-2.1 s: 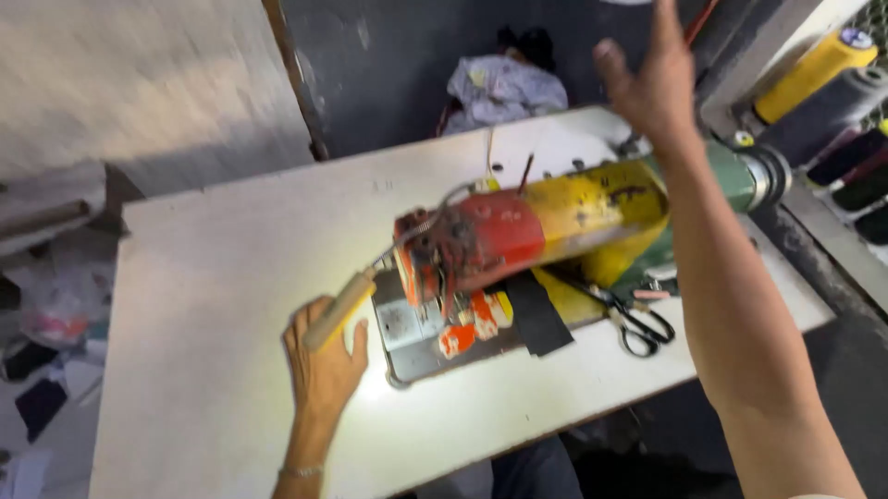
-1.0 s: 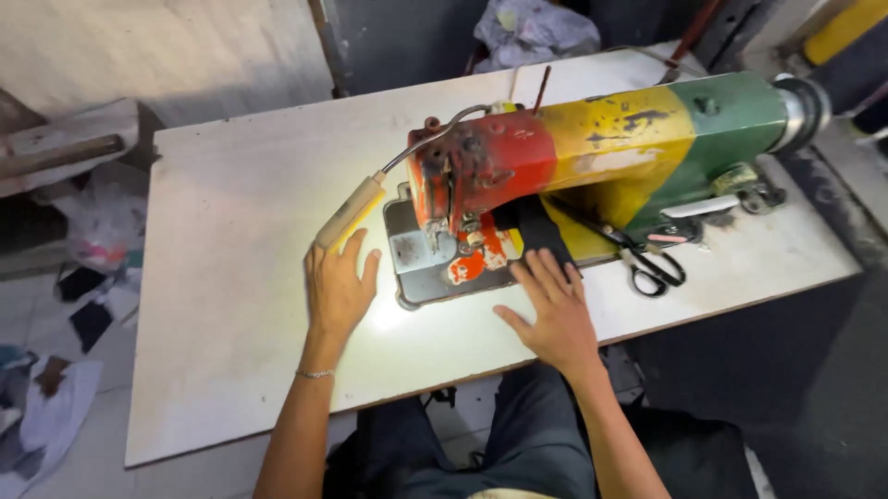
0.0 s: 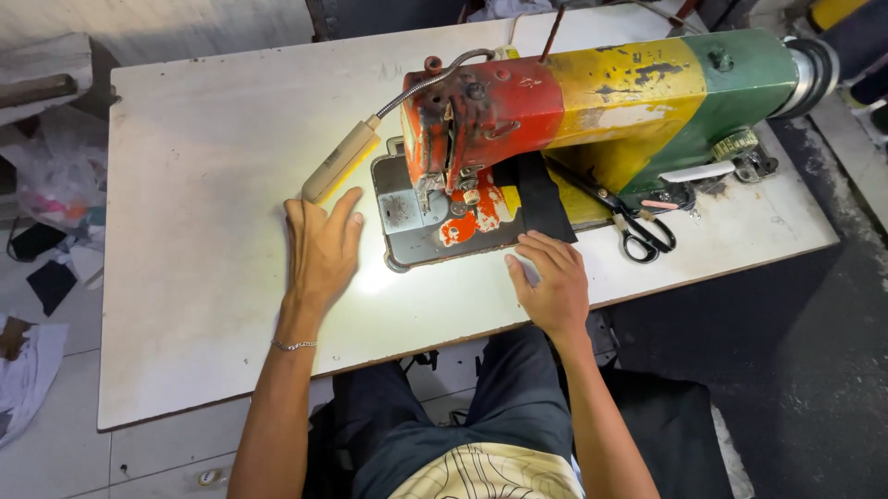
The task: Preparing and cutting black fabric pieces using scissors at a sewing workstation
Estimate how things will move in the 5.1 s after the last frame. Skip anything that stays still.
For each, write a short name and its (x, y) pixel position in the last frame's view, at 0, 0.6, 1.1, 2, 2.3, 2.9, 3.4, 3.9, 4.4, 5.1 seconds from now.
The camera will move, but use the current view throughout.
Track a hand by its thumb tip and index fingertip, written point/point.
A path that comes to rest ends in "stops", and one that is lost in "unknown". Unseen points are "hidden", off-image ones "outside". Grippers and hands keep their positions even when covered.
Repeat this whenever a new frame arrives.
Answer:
left hand: (357, 216)/(360, 194) (383, 230)/(364, 193) (382, 231)/(365, 194) (351, 218)/(352, 222) (350, 219)/(350, 222) (354, 218)/(354, 223) (354, 215)/(356, 218) (355, 213)/(358, 213) (359, 219)/(349, 208) (363, 218)/(347, 203)
right hand: (505, 257)/(514, 250) (511, 252)/(515, 251) (509, 251)/(515, 251) (497, 247)/(491, 255) (499, 246)/(491, 255) (501, 247)/(493, 254) (500, 249)/(497, 265) (496, 245)/(492, 262) stops

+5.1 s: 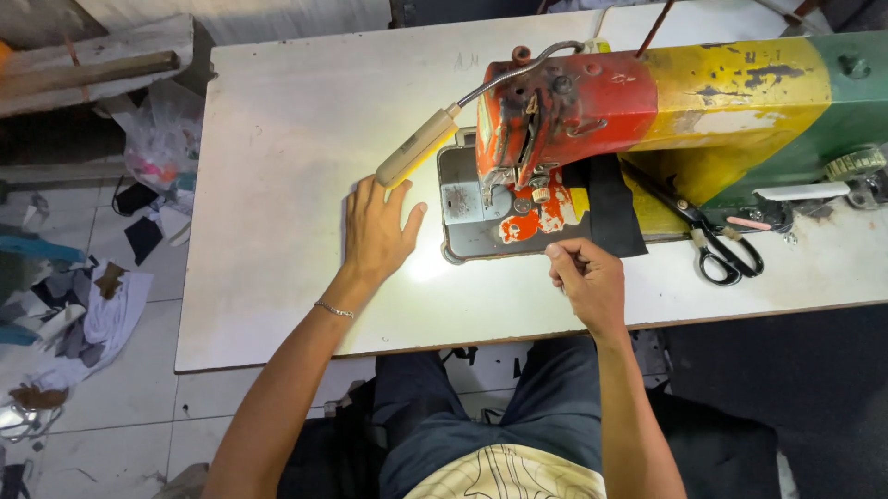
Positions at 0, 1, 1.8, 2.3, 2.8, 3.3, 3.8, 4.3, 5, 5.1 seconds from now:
long black fabric strip: hidden hidden hidden hidden (332, 477) (341, 471) (381, 472) (504, 326) (400, 251) (399, 250)
left hand: (421, 205)/(408, 189) (417, 201)/(396, 176) (444, 265)/(425, 228) (446, 268)/(425, 231) (319, 483)/(279, 474) (361, 466)/(354, 481) (391, 486)/(376, 473) (360, 466)/(357, 421) (311, 274)/(281, 245) (308, 274)/(277, 250)
right hand: (554, 247)/(546, 257) (550, 249)/(543, 257) (555, 246)/(549, 247) (507, 280)/(512, 233) (497, 279)/(502, 238) (498, 280)/(506, 244) (421, 450)/(384, 450) (624, 246)/(628, 250) (585, 242)/(594, 242) (587, 242)/(595, 247)

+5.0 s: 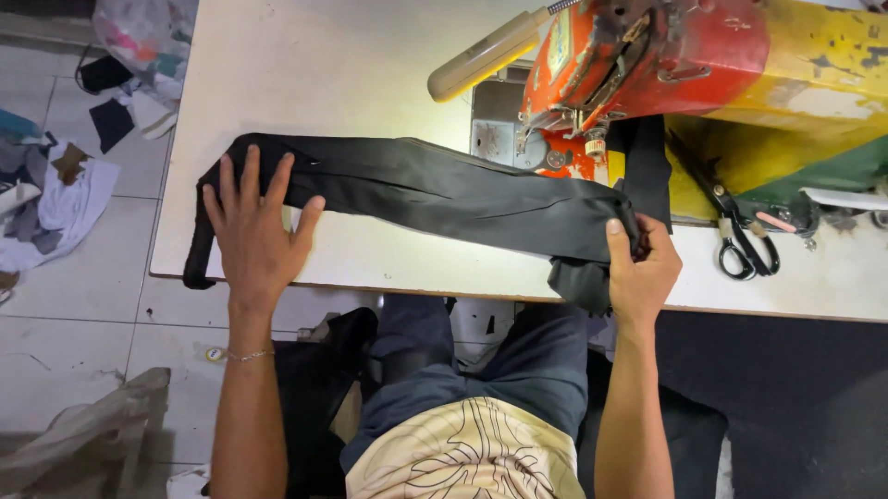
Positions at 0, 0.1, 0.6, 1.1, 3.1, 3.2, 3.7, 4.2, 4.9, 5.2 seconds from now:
long black fabric strip: (423, 191) (423, 189) (443, 190) (453, 199) (341, 202) (375, 180) (435, 207) (528, 274) (407, 218) (412, 204)
left hand: (321, 198)/(290, 159) (318, 198)/(286, 164) (414, 212)/(410, 206) (391, 188)/(370, 172) (195, 240)/(169, 171) (228, 262)/(231, 178) (439, 283)/(428, 249) (429, 258)/(424, 254) (258, 202)/(245, 188) (189, 174)/(206, 176)
right hand: (616, 217)/(625, 220) (619, 218)/(625, 225) (586, 243)/(642, 189) (606, 201)/(613, 242) (631, 300)/(663, 276) (631, 279)/(657, 247) (638, 261)/(641, 258) (705, 263)/(718, 253) (580, 214)/(609, 225) (605, 249)/(599, 243)

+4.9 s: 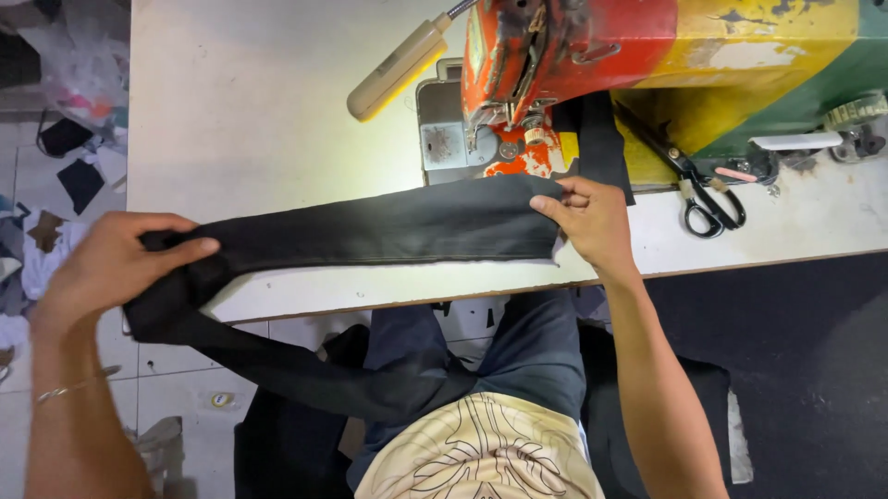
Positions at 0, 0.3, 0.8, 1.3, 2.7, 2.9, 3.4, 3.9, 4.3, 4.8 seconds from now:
black-handled scissors: (691, 177) (691, 177) (691, 177) (691, 177) (686, 274) (655, 286) (371, 395) (391, 350) (389, 342) (389, 324)
long black fabric strip: (361, 233) (358, 220) (357, 249) (362, 242) (271, 259) (273, 260) (281, 251) (316, 261) (322, 259) (325, 257)
left hand: (210, 242)/(197, 230) (133, 227)/(150, 226) (194, 291)/(218, 260) (329, 262)/(327, 232) (203, 276)/(195, 245) (201, 275)/(192, 244) (250, 270)/(223, 242) (318, 276)/(296, 251) stops
right hand: (534, 199)/(564, 205) (558, 231)/(551, 226) (523, 238)/(519, 226) (522, 240)/(531, 212) (699, 314)/(712, 275) (657, 331)/(679, 293) (407, 437)/(398, 385) (399, 397)/(403, 362) (383, 389)/(401, 359) (386, 367)/(401, 350)

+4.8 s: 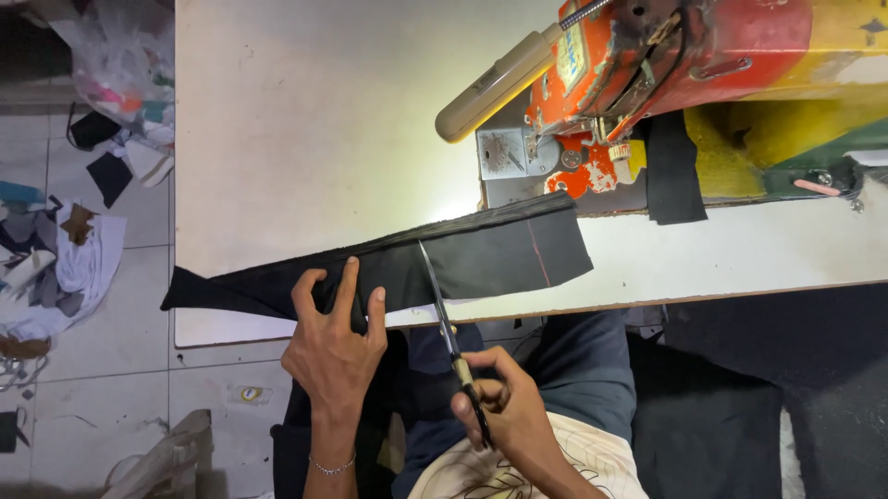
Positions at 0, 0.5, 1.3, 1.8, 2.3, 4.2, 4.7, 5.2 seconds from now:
black-handled scissors: (452, 347) (449, 315) (679, 188) stops
long black fabric strip: (382, 273) (383, 272) (569, 382) (756, 416) (484, 375) outside (486, 359) (611, 298)
left hand: (374, 287)/(354, 263) (368, 287)/(351, 268) (546, 390)/(545, 385) (539, 397)/(510, 328) (532, 393)/(505, 309) unknown
right hand: (449, 391)/(458, 370) (453, 361)/(458, 356) (571, 428)/(543, 367) outside outside outside (542, 412)/(554, 320) (661, 234)/(674, 227)

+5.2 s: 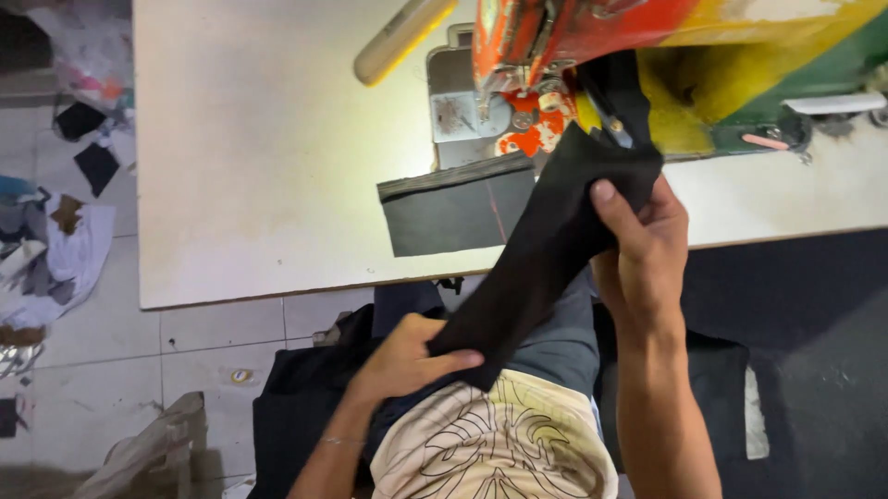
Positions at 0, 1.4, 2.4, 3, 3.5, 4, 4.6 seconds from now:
black-handled scissors: (613, 128) (613, 128) (613, 128) (613, 128) (613, 171) (558, 345) (425, 341)
long black fabric strip: (548, 249) (331, 266) (361, 220) (360, 230) (359, 226) (353, 232) (351, 233)
left hand: (471, 360)/(445, 362) (105, 375)/(133, 310) (327, 219)/(311, 196) (333, 228)/(318, 207) (368, 248)/(356, 222) (366, 261)/(351, 245) (358, 246)/(354, 245)
right hand: (585, 181)/(598, 174) (571, 171)/(590, 155) (524, 189)/(545, 163) (612, 170)/(628, 150) (619, 211)/(629, 182) (595, 409)/(565, 346) (441, 385)/(434, 355)

